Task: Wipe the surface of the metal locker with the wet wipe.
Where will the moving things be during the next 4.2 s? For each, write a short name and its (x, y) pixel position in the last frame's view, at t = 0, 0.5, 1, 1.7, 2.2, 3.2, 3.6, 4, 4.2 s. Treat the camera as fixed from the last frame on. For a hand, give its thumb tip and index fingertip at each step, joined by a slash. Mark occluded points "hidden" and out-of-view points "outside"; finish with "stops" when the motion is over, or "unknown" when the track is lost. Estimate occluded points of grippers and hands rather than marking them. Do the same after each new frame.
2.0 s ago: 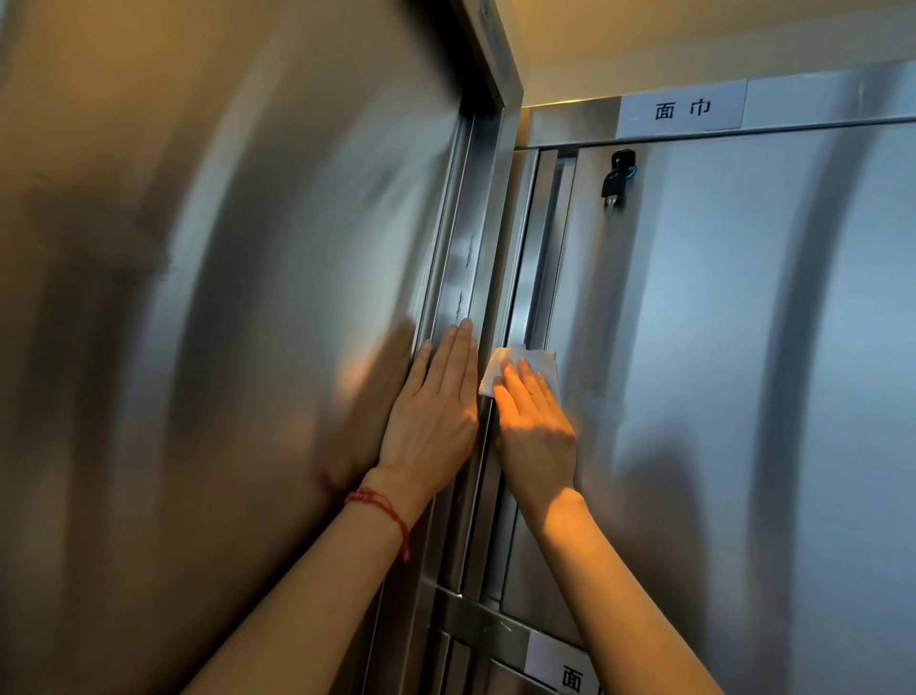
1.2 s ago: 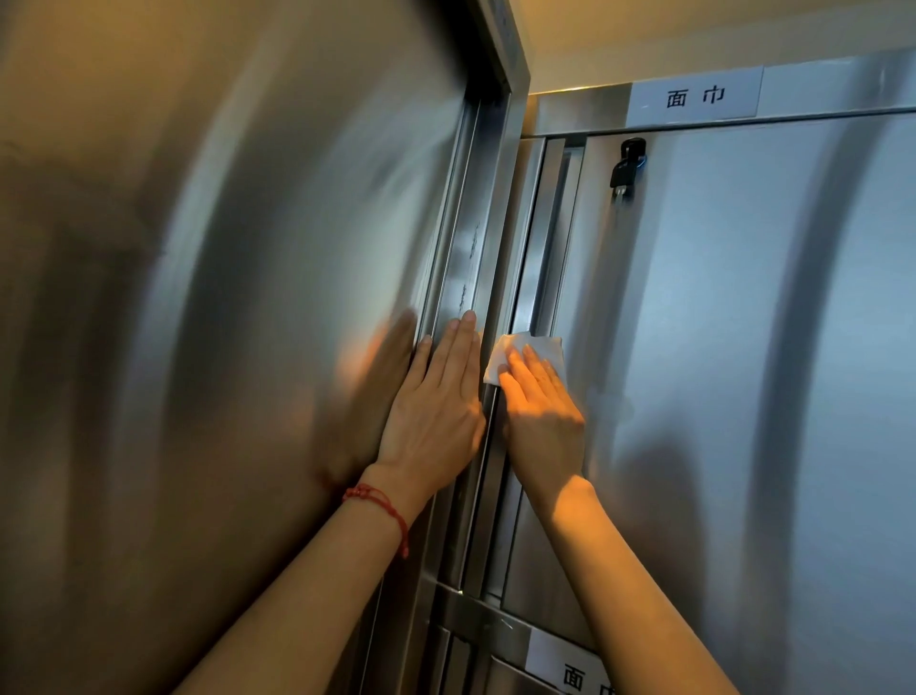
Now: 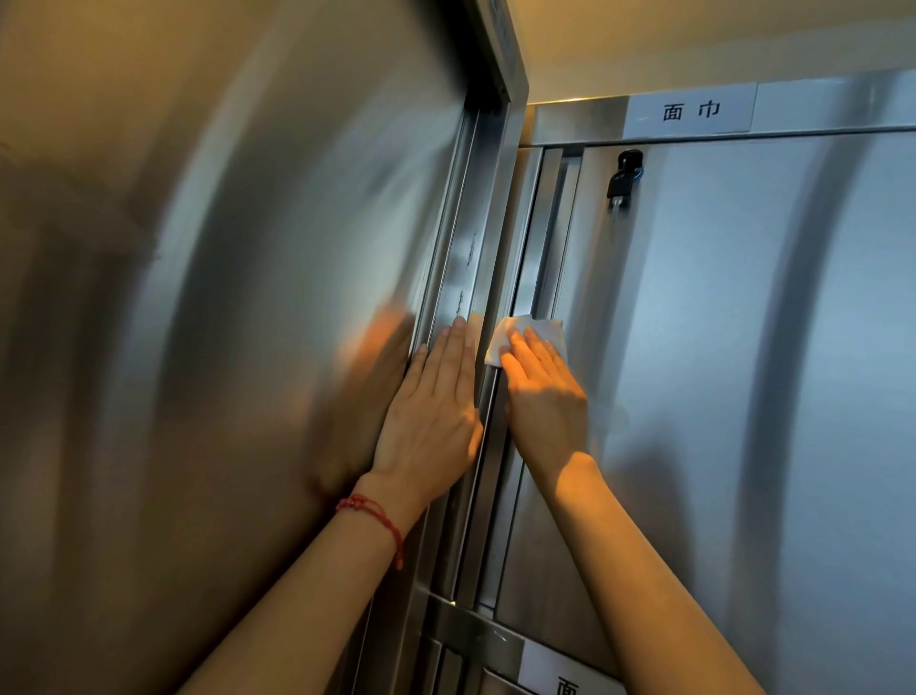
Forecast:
white folded wet wipe: (525, 342) (526, 335) (529, 325) (534, 295) (535, 289) (533, 298) (536, 289) (537, 278) (539, 267)
right hand: (516, 396)/(511, 357) (515, 385)/(512, 348) (522, 370)/(514, 339) (531, 337)/(520, 308) (534, 338)/(524, 303) (529, 354)/(522, 320) (534, 347)/(525, 311) (533, 329)/(525, 298) (532, 303)/(525, 270)

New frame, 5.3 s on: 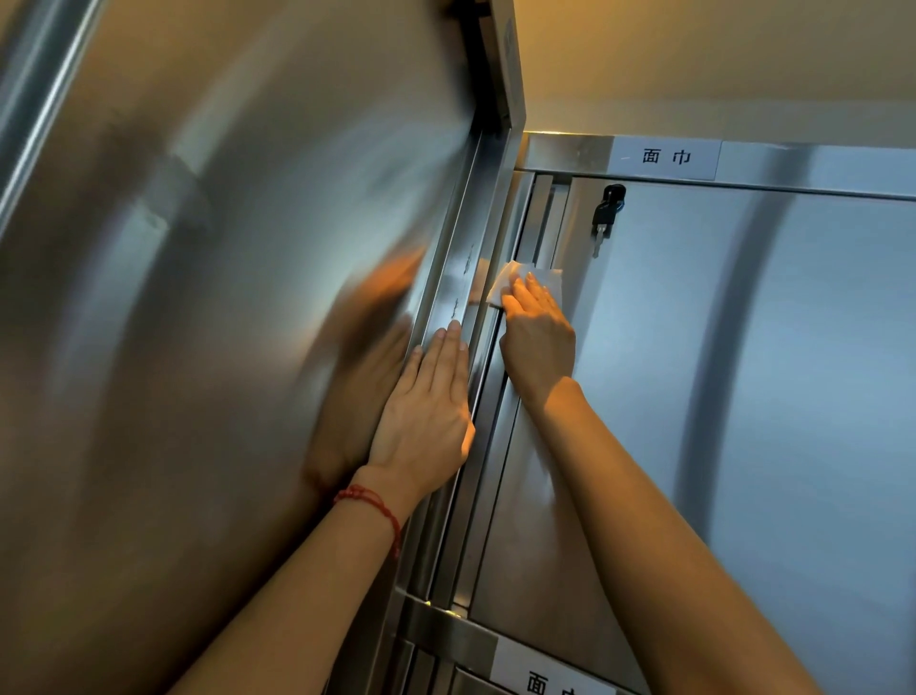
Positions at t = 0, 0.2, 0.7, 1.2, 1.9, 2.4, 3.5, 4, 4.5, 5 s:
white folded wet wipe: (525, 287) (526, 281) (530, 263) (532, 257) (533, 255) (534, 248) (538, 232) (539, 226) (539, 222) (545, 204)
left hand: (478, 397)/(463, 322) (480, 396)/(464, 324) (479, 395)/(464, 322) (477, 394)/(463, 323) (477, 394)/(461, 324) (474, 397)/(463, 326) (462, 421)/(455, 351) stops
right hand: (518, 312)/(510, 278) (517, 309)/(513, 273) (524, 286)/(515, 253) (523, 280)/(518, 244) (521, 276)/(517, 240) (520, 271)/(520, 232) (525, 253)/(523, 214) (528, 244)/(527, 209) (528, 244)/(528, 205) (534, 225)/(535, 188)

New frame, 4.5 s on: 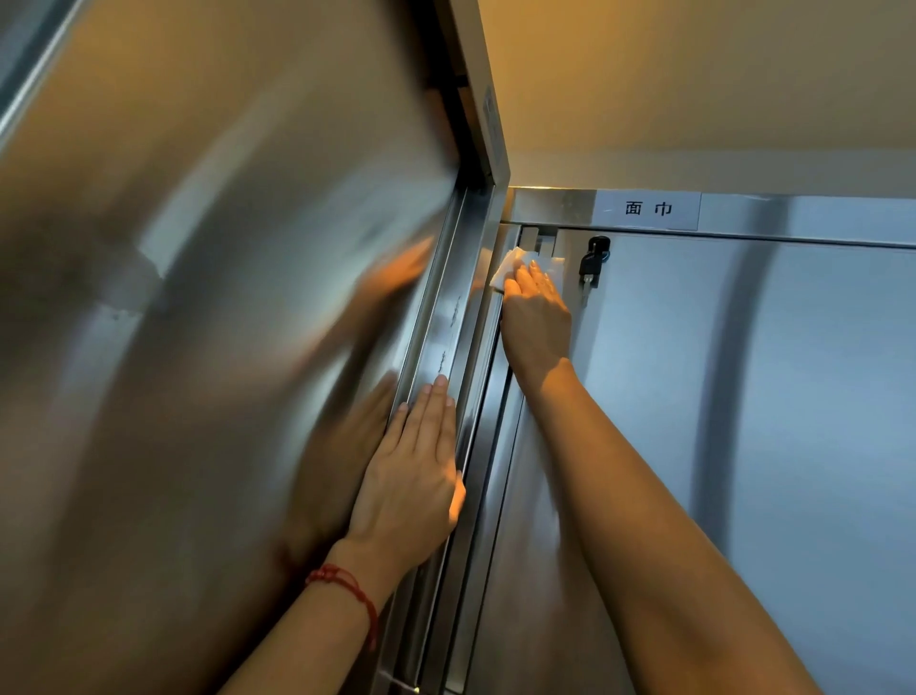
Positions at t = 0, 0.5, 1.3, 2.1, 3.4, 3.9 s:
white folded wet wipe: (527, 272) (532, 255) (523, 297) (503, 390) (491, 476) (488, 487)
left hand: (449, 479)/(442, 402) (449, 485)/(441, 407) (463, 454)/(452, 378) (465, 456)/(449, 377) (479, 456)/(449, 381) (476, 457)/(449, 382)
right hand: (517, 294)/(515, 256) (522, 275)/(521, 239) (513, 321)/(510, 284) (482, 440)/(488, 402) (474, 522)/(473, 484) (471, 536)/(470, 496)

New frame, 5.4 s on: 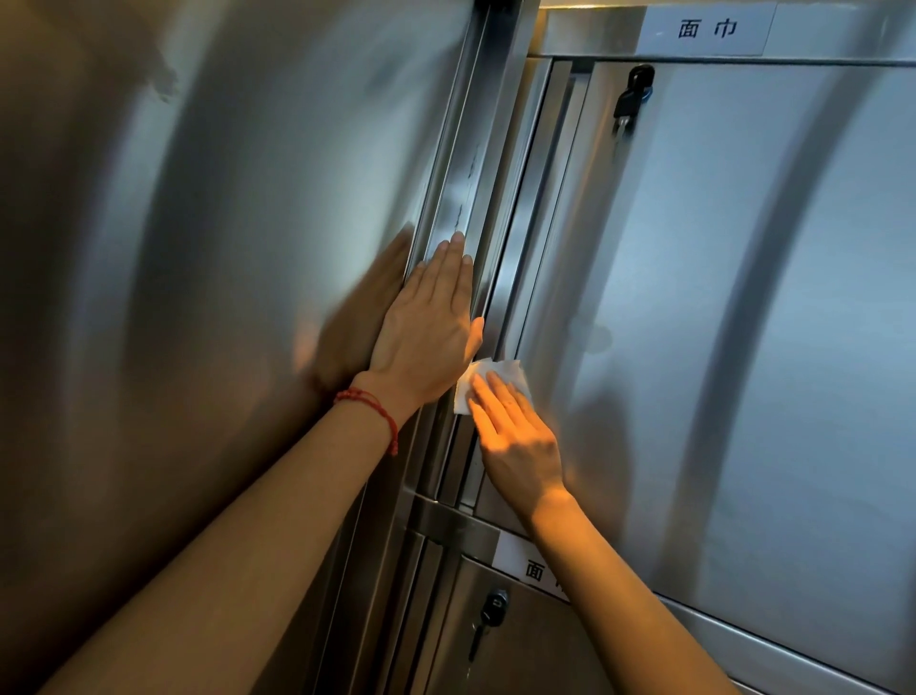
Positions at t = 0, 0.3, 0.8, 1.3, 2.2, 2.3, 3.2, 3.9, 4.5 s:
white folded wet wipe: (492, 388) (490, 399) (486, 411) (482, 423) (476, 439) (475, 444) (509, 314) (517, 278) (511, 305)
right hand: (485, 426)/(474, 395) (490, 425)/(471, 405) (482, 434)/(467, 413) (475, 449)/(463, 429) (472, 464)/(455, 443) (468, 473)/(453, 451) (499, 350)/(492, 321) (500, 322)/(499, 289) (496, 341)/(494, 314)

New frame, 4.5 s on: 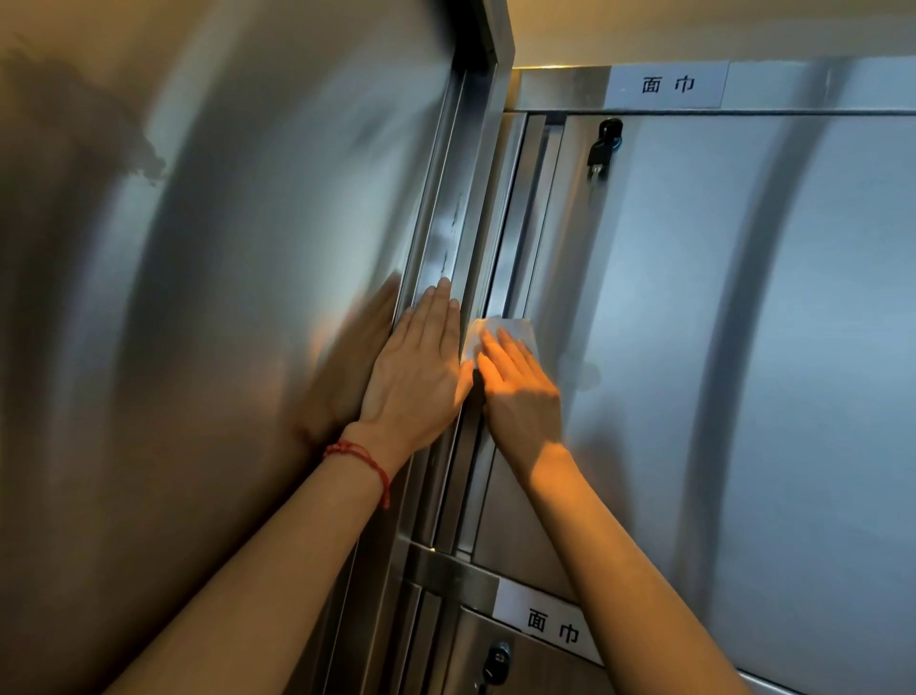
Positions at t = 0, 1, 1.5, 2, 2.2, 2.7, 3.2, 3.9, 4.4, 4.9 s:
white folded wet wipe: (499, 344) (492, 387) (503, 401) (568, 433) (583, 457) (603, 551) outside outside outside outside
left hand: (475, 348)/(455, 282) (476, 356)/(455, 294) (468, 387)/(453, 331) (511, 451)/(495, 390) (529, 487)/(508, 421) (552, 587)/(529, 500) outside/(514, 673) outside outside outside
right hand: (487, 381)/(483, 354) (477, 430)/(471, 398) (501, 453)/(489, 410) (564, 498)/(555, 445) (583, 537)/(573, 472) (591, 646)/(590, 572) outside outside outside outside

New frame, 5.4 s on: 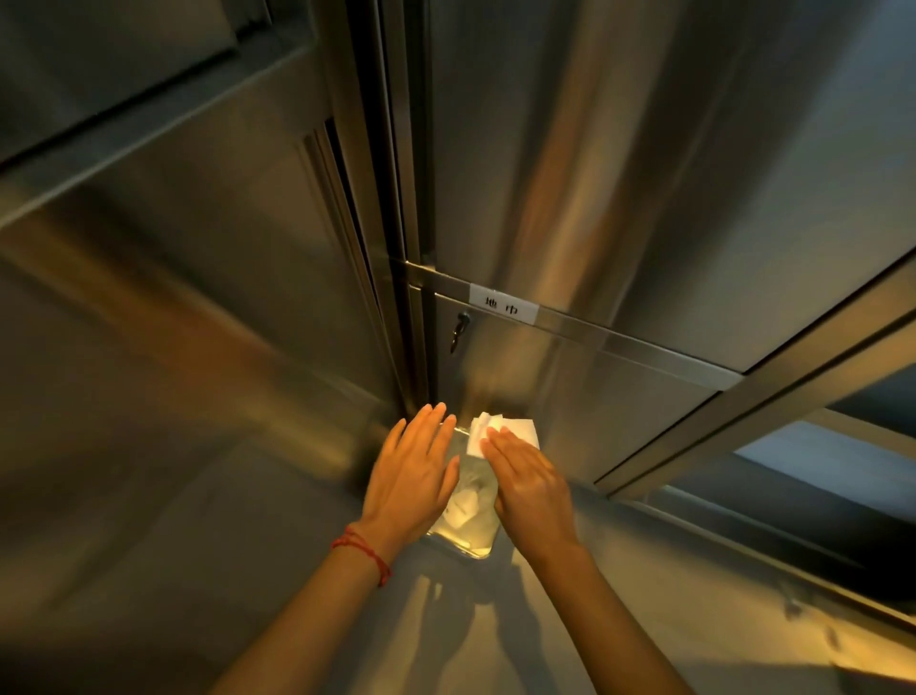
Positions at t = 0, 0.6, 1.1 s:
white folded wet wipe: (502, 437) (481, 470) (462, 495)
left hand: (449, 468)/(445, 425) (442, 494)/(438, 466) (447, 495)/(442, 467)
right hand: (482, 505)/(488, 451) (463, 535)/(471, 485) (469, 512)/(473, 471)

